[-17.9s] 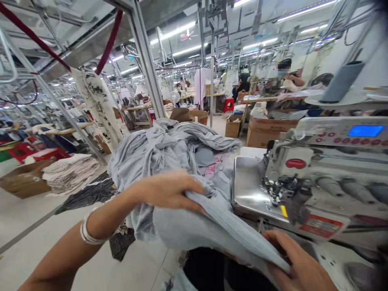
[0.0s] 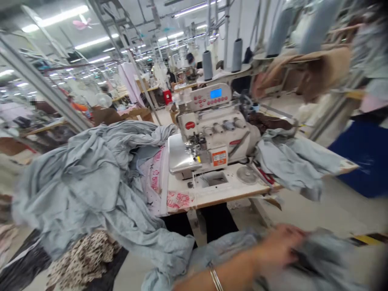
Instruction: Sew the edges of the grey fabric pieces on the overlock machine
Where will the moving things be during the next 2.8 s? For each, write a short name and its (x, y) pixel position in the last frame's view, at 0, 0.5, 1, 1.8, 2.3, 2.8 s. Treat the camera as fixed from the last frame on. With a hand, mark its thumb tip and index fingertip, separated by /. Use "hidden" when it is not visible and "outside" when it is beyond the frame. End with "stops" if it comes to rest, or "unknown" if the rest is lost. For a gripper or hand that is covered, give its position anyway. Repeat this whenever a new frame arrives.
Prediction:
grey fabric piece: (162, 249) (149, 267) (166, 216) (115, 216) (155, 219) (151, 215)
left hand: (291, 233)/(304, 244) (136, 264)/(154, 241) (107, 197)/(121, 193) (60, 160)/(57, 182) (85, 259)/(117, 206) (112, 166)/(101, 180)

